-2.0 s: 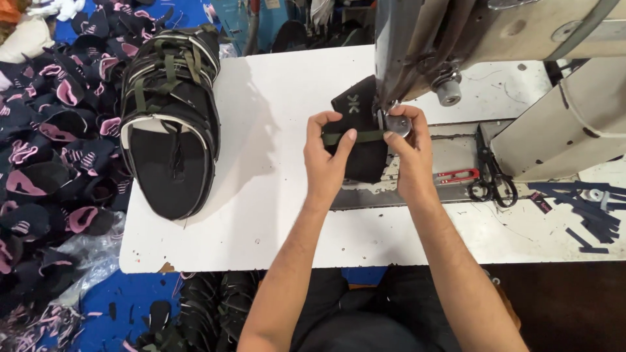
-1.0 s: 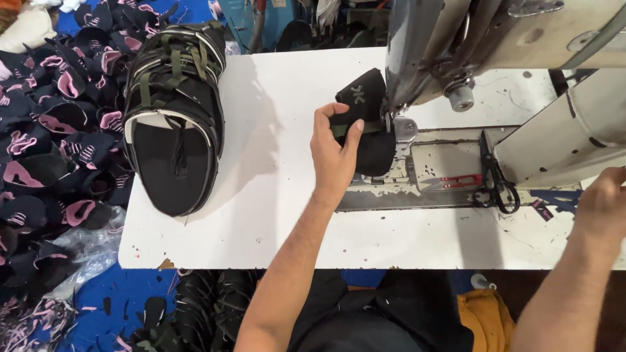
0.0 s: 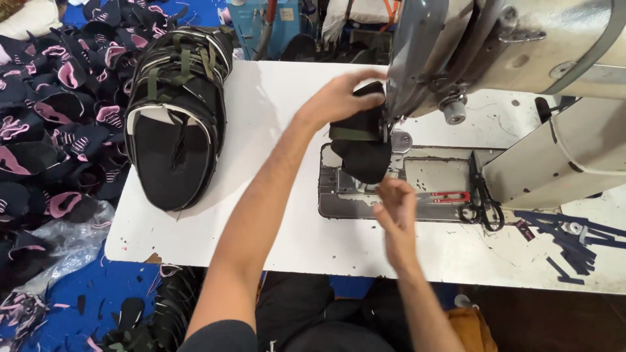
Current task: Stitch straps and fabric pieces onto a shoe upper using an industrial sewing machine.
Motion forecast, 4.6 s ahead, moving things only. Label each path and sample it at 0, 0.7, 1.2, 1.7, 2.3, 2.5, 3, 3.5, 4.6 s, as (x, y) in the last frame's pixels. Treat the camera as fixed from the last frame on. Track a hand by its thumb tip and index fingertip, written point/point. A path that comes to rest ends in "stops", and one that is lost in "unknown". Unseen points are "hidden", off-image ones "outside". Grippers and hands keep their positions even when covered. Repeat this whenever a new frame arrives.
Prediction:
black shoe upper with green strap: (360, 135) (392, 179) (387, 177) (388, 171) (390, 174) (388, 173) (389, 172) (387, 165) (380, 163)
left hand: (381, 99)/(383, 79) (376, 159)/(384, 153) (381, 183)/(389, 177) (375, 166)/(384, 161) (374, 155)/(385, 149) (373, 154)/(382, 148) (367, 156)/(380, 149) (379, 148)/(376, 140) (370, 136)/(364, 133)
right hand: (388, 200)/(399, 183) (402, 161)/(412, 147) (401, 153)/(411, 144) (399, 136)/(407, 132) (407, 126)/(411, 125) (522, 137)/(526, 126) (549, 191)/(577, 173) (411, 132)/(404, 120) (398, 128)/(393, 128)

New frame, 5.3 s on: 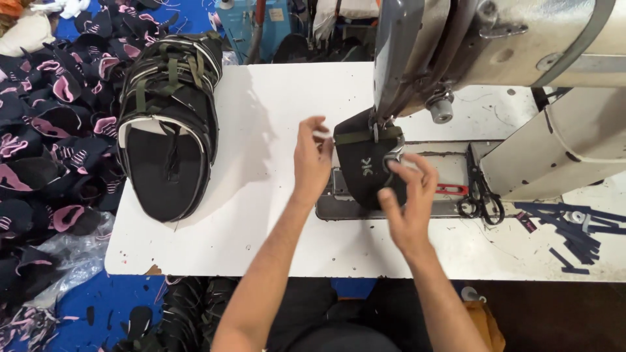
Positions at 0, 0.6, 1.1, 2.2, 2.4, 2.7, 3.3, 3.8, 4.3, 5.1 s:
black shoe upper with green strap: (370, 158) (379, 148) (378, 132) (375, 123) stops
black shoe upper with green strap: (166, 159) (166, 159) (166, 159) (166, 159) (165, 154) (209, 200) (316, 197) (374, 268) (389, 176) (386, 162)
left hand: (331, 137)/(328, 121) (368, 173)/(370, 172) (366, 152)/(368, 154) (190, 203)/(149, 212) (176, 205)/(146, 203) (152, 225)/(130, 216) (334, 225)/(322, 207) (374, 280)/(368, 245) (377, 157)/(366, 147) (368, 119)/(365, 108)
right hand: (392, 181)/(395, 159) (396, 180)/(394, 164) (399, 155)/(394, 146) (415, 207)/(409, 198) (387, 206)/(380, 197) (380, 240)/(385, 205) (380, 268)/(379, 277) (400, 264)/(393, 234) (404, 150)/(410, 156) (444, 183)/(447, 169)

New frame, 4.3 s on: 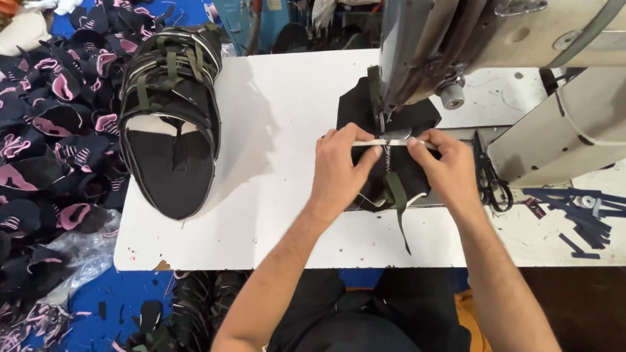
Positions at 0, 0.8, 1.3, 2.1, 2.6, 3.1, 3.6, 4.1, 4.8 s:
black shoe upper with green strap: (377, 108) (377, 108) (370, 68) (332, 93) stops
black shoe upper with green strap: (393, 174) (390, 158) (382, 162) (385, 168) (385, 159) (379, 154) (381, 152) (381, 157) (380, 160)
red thread snips: (446, 181) (451, 175) (492, 108) (450, 172) (450, 169) (449, 163) stops
left hand: (380, 154)/(369, 144) (370, 115)/(366, 104) (385, 83)/(370, 50) (378, 141)/(391, 121) (376, 159)/(385, 151) (370, 166)/(376, 162) (371, 148)/(379, 143) (366, 143)/(374, 135) (378, 151)/(383, 142)
right hand: (409, 145)/(415, 151) (451, 176)/(453, 161) (466, 114)/(477, 110) (443, 147)/(444, 137) (400, 129)/(403, 113) (393, 127)/(402, 114) (395, 111)/(405, 103) (393, 140)/(398, 111) (396, 131)/(404, 108)

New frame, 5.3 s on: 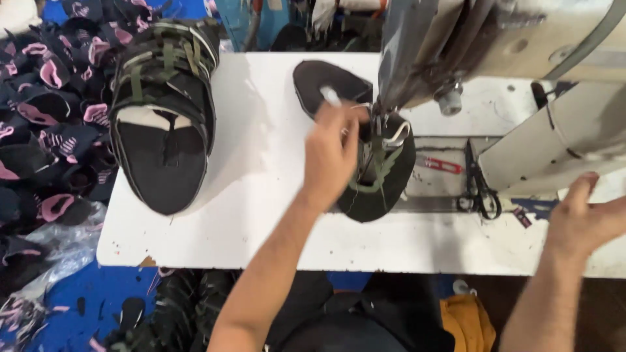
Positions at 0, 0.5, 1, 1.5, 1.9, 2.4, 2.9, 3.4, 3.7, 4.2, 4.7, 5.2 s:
black shoe upper with green strap: (378, 166) (370, 154) (368, 152) (370, 151) (370, 154) (386, 149) (383, 146) (386, 119) (374, 111) (349, 133) (348, 140) (356, 139)
left hand: (355, 122)/(358, 109) (366, 145)/(338, 146) (364, 139)/(341, 146) (363, 142)/(342, 147) (324, 146)/(321, 148) (355, 158)/(356, 161) (354, 163)/(366, 152) (357, 135)/(366, 122) (360, 148)/(364, 125) (372, 182)/(360, 149) (328, 175)/(313, 155) (372, 156)/(374, 139)
right hand: (574, 174)/(591, 159) (392, 131)/(390, 118) (393, 124)/(389, 115) (396, 125)/(391, 118) (389, 176)/(390, 152) (416, 162)/(432, 137) (406, 177)/(392, 157) (414, 160)/(398, 139) (417, 165)/(405, 131) (589, 181)/(610, 155) (570, 168)/(592, 148) (372, 183)/(372, 186)

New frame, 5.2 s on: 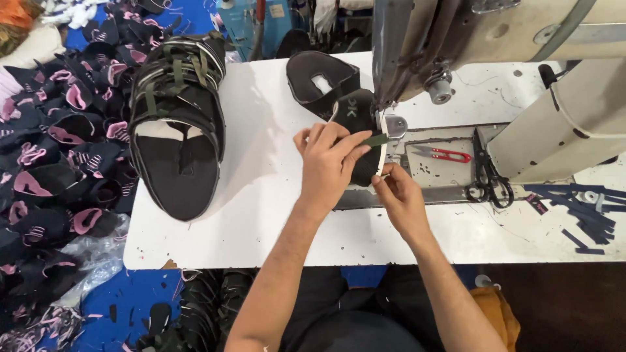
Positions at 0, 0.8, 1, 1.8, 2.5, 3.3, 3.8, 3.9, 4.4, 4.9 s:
black shoe upper with green strap: (358, 137) (362, 145) (362, 145) (357, 143) (361, 140) (358, 142) (357, 142) (368, 158) (386, 166) (383, 166)
left hand: (371, 150)/(372, 134) (361, 142)/(360, 141) (361, 142)/(360, 141) (353, 132)/(349, 118) (352, 132)/(346, 122) (351, 133)/(345, 123) (354, 94)/(356, 79) (350, 123)/(354, 106) (372, 168)/(366, 131) (367, 168)/(375, 161)
right hand: (375, 179)/(375, 181) (399, 166)/(400, 158) (391, 145)/(402, 122) (382, 140)/(392, 110) (592, 168)/(591, 153) (602, 167)/(618, 151) (386, 192)/(395, 169) (414, 157)/(425, 135) (393, 149)/(402, 132) (394, 145)/(403, 132)

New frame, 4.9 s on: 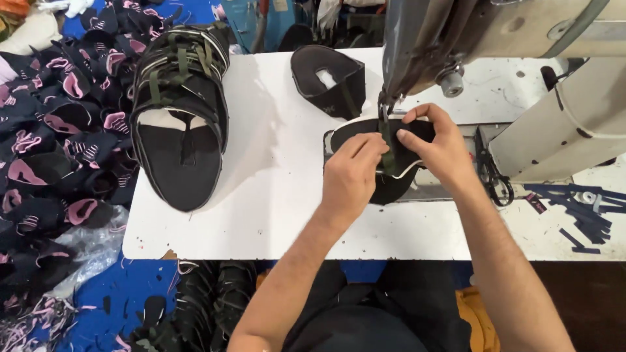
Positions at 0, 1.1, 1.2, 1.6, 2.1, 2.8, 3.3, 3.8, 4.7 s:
black shoe upper with green strap: (389, 156) (383, 150) (383, 149) (386, 151) (389, 153) (381, 153) (381, 146) (380, 144) (376, 152)
left hand: (374, 157)/(383, 150) (372, 148)/(379, 142) (372, 148)/(380, 143) (369, 139)/(379, 136) (369, 133)/(377, 130) (367, 130)/(371, 129) (373, 122)/(367, 119) (373, 122)/(366, 121) (342, 122)/(347, 108)
right hand: (401, 136)/(410, 124) (396, 115)/(403, 107) (396, 115)/(403, 107) (398, 108)/(407, 103) (501, 101)/(511, 83) (417, 116)/(400, 107) (401, 114)/(395, 106) (401, 112)/(393, 107) (407, 157)/(417, 151)

